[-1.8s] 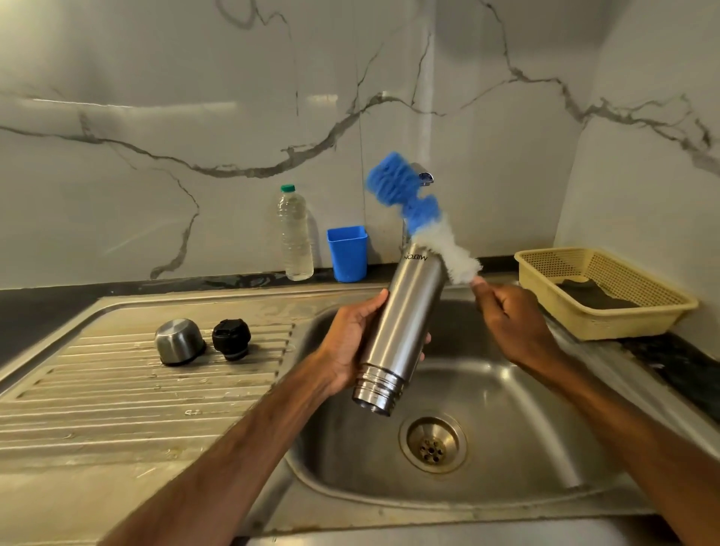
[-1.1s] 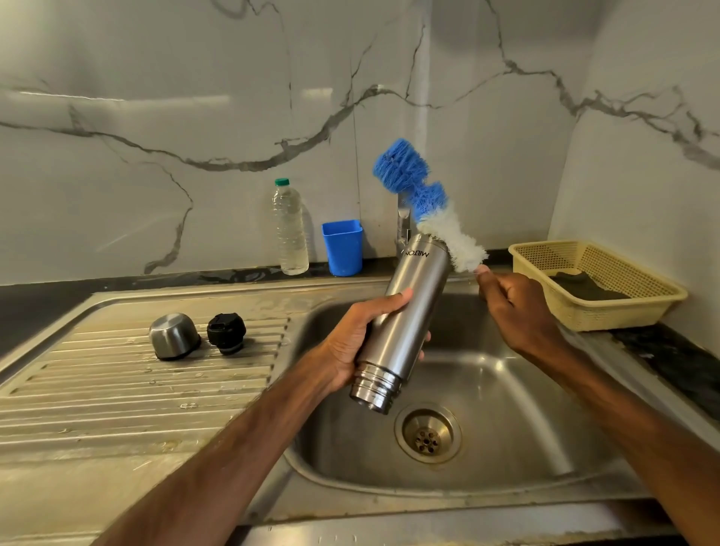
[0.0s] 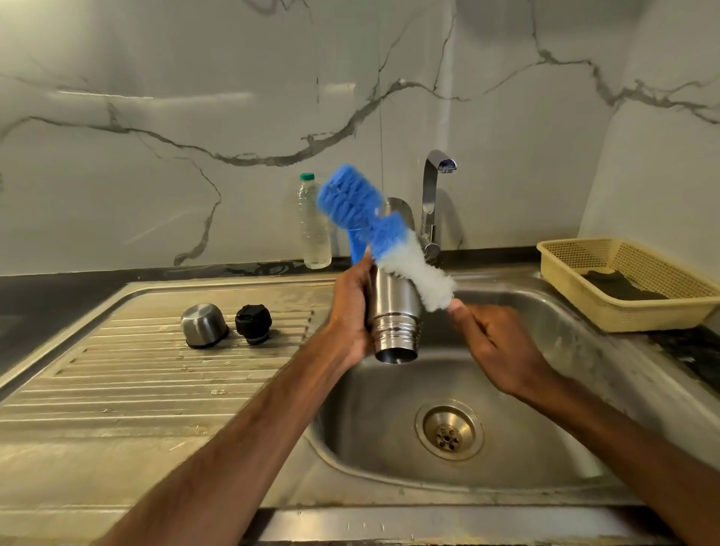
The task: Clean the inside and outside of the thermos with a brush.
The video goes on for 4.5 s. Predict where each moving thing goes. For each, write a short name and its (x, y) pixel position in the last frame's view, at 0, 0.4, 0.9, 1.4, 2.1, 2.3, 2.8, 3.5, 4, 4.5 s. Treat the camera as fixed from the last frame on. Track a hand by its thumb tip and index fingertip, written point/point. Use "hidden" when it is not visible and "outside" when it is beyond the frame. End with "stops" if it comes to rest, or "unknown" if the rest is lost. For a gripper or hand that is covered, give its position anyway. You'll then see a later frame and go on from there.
stainless steel thermos: (394, 284) (395, 276) (398, 285) (424, 298) (440, 310) (439, 314) (445, 312) (364, 257) (387, 272) (363, 274)
blue and white bottle brush: (399, 250) (387, 260) (389, 265) (435, 223) (450, 225) (472, 209) (477, 207) (373, 284) (372, 275) (402, 265)
left hand: (380, 257)/(399, 273) (379, 260)/(400, 276) (389, 265)/(405, 277) (415, 263)/(431, 286) (428, 281)/(441, 295) (425, 287)/(450, 294) (445, 294)/(449, 302) (344, 244)/(367, 258) (377, 246)/(391, 268) (348, 253)/(372, 267)
right hand: (454, 303)/(460, 343) (449, 307)/(451, 343) (451, 303)/(460, 340) (480, 279)/(487, 321) (505, 273)/(516, 314) (512, 263)/(525, 306) (522, 258)/(532, 302) (438, 323)/(450, 358) (429, 318)/(440, 352) (456, 309)/(457, 340)

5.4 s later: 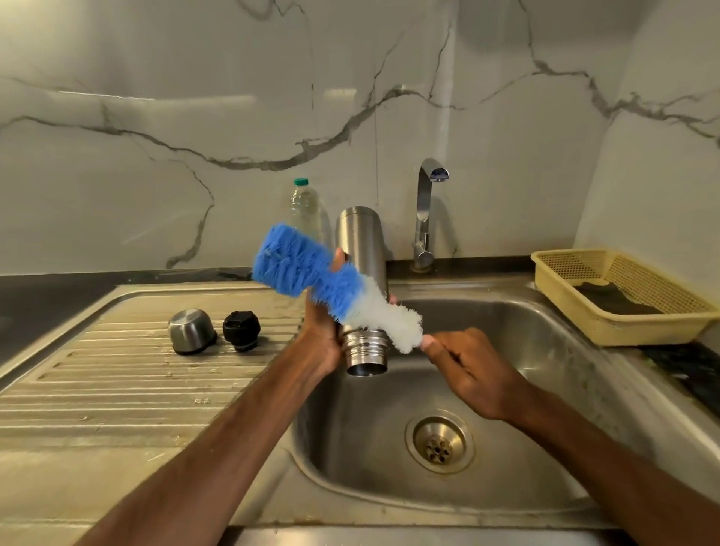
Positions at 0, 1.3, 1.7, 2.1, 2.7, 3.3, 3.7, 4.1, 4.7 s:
stainless steel thermos: (363, 285) (385, 299) (400, 304) (413, 308) (412, 322) (444, 334) (400, 298) (375, 282) (363, 281)
blue and white bottle brush: (358, 301) (362, 303) (401, 260) (431, 236) (420, 243) (456, 225) (401, 249) (372, 279) (400, 256)
left hand: (348, 266)/(368, 285) (380, 294)/(385, 299) (391, 281)/(400, 286) (408, 293)/(417, 295) (422, 301)/(430, 312) (448, 311)/(442, 315) (388, 279)/(393, 281) (367, 267)/(373, 266) (351, 257)/(360, 263)
right hand: (422, 336)/(433, 370) (428, 335)/(437, 368) (457, 309)/(466, 345) (475, 288)/(485, 329) (474, 290)/(482, 325) (499, 281)/(510, 322) (456, 306)/(469, 345) (435, 333)/(450, 370) (451, 316)/(458, 352)

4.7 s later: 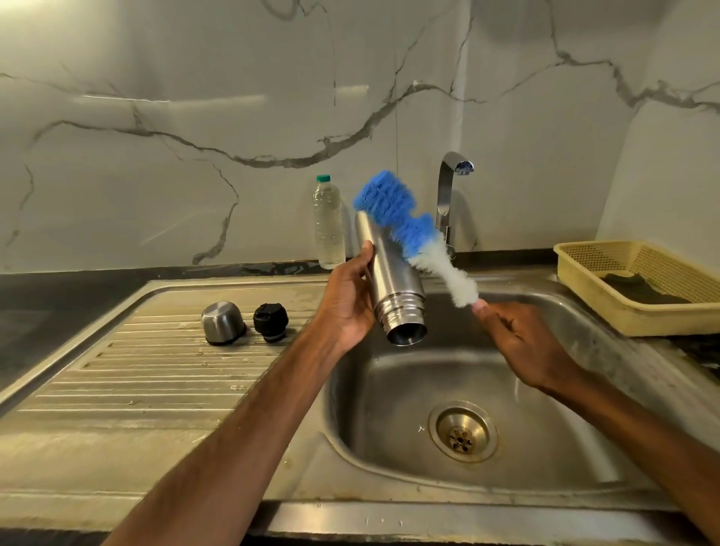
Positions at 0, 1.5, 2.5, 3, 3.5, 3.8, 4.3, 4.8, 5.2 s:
stainless steel thermos: (389, 274) (432, 290) (447, 297) (449, 301) (452, 312) (454, 302) (439, 286) (407, 271) (400, 272)
blue and white bottle brush: (426, 248) (429, 239) (429, 250) (466, 221) (467, 224) (480, 213) (461, 220) (407, 254) (404, 264)
left hand: (379, 250)/(386, 256) (424, 272)/(432, 275) (460, 302)/(452, 281) (464, 307)/(455, 287) (468, 321)/(448, 278) (461, 313)/(455, 289) (435, 279)/(438, 282) (395, 264)/(408, 264) (392, 261)/(404, 261)
right hand: (479, 305)/(485, 341) (486, 291)/(498, 327) (493, 290)/(506, 324) (512, 271)/(524, 306) (522, 270)/(532, 305) (528, 265)/(541, 307) (511, 273)/(519, 311) (470, 306)/(490, 345) (468, 309)/(490, 346)

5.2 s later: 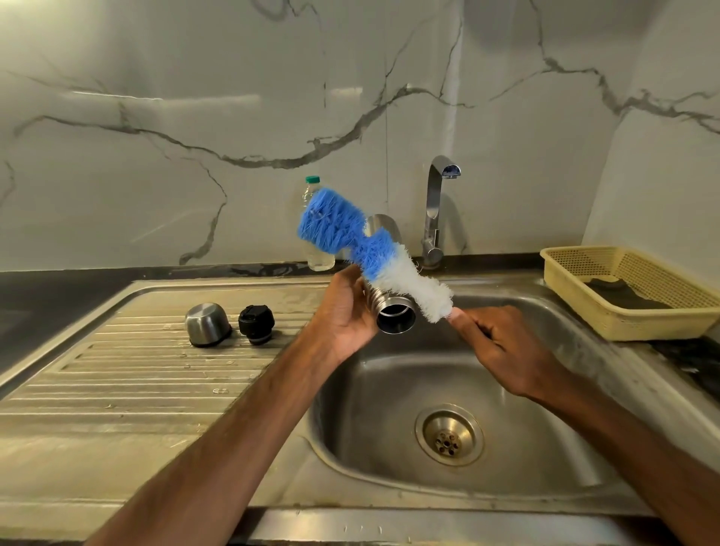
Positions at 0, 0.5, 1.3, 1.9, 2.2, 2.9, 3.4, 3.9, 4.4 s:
stainless steel thermos: (387, 275) (396, 271) (411, 265) (430, 276) (437, 291) (433, 309) (440, 303) (436, 313) (425, 298)
blue and white bottle brush: (390, 267) (396, 260) (395, 271) (413, 252) (429, 234) (419, 248) (462, 212) (426, 243) (427, 240)
left hand: (378, 263)/(391, 263) (388, 267)/(393, 268) (406, 277)/(408, 270) (423, 291)/(431, 281) (428, 300)/(436, 283) (450, 325)/(444, 293) (447, 315)/(446, 296) (437, 322)/(444, 300) (421, 292)/(429, 293)
right hand: (453, 313)/(474, 349) (458, 310)/(477, 347) (465, 311)/(477, 345) (475, 296)/(490, 332) (489, 288)/(500, 322) (482, 289)/(493, 324) (502, 269)/(515, 308) (489, 285)/(501, 320) (480, 295)/(487, 330)

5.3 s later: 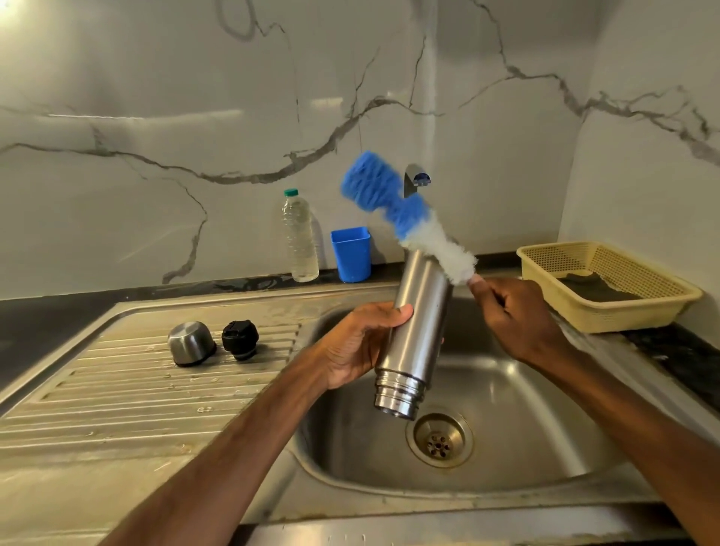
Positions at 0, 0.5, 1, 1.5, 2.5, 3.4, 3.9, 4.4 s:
stainless steel thermos: (417, 323) (412, 305) (400, 295) (381, 288) (357, 280) (348, 285) (345, 288) (363, 286)
blue and white bottle brush: (421, 230) (410, 237) (410, 235) (385, 258) (361, 286) (360, 285) (351, 289) (400, 237)
left hand: (414, 312)/(420, 313) (399, 300)/(414, 304) (387, 279)/(393, 285) (363, 272)/(371, 276) (347, 267)/(355, 266) (345, 268)/(345, 270) (334, 259)/(357, 269) (388, 285)/(373, 276)
right hand: (474, 276)/(490, 313) (457, 291)/(466, 329) (453, 289)/(464, 327) (435, 305)/(455, 343) (428, 319)/(449, 353) (425, 322)/(445, 355) (417, 325)/(441, 360) (453, 294)/(466, 330)

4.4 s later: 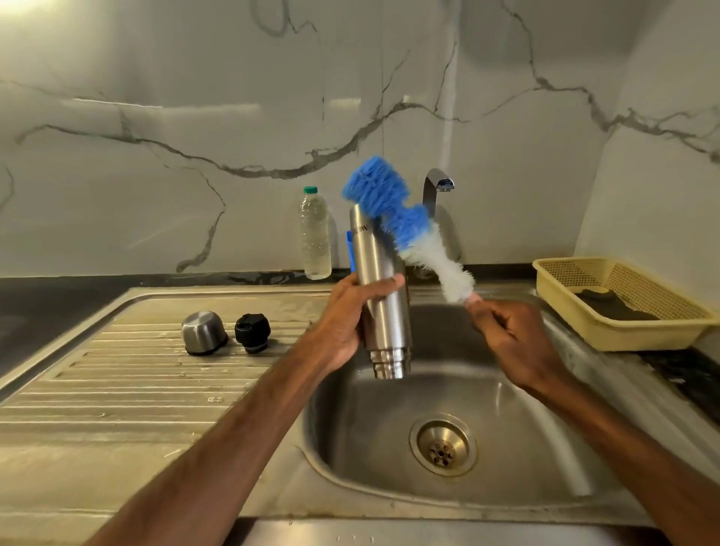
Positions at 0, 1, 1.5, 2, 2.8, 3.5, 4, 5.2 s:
stainless steel thermos: (380, 287) (355, 284) (340, 285) (348, 283) (353, 279) (331, 273) (343, 272) (357, 278)
blue and white bottle brush: (421, 241) (447, 247) (450, 267) (469, 274) (472, 303) (460, 242) (453, 253) (469, 258)
left hand: (406, 288)/(389, 278) (370, 316)/(365, 240) (356, 314)/(346, 241) (361, 314)/(354, 240) (367, 313)/(364, 237) (351, 296)/(332, 228) (364, 297)/(343, 228) (375, 304)/(359, 233)
right hand: (471, 301)/(482, 338) (493, 300)/(482, 327) (504, 284)/(492, 339) (509, 303)/(510, 333) (500, 347)/(514, 367) (497, 306)/(484, 310) (503, 288)/(514, 333) (525, 297)/(524, 331)

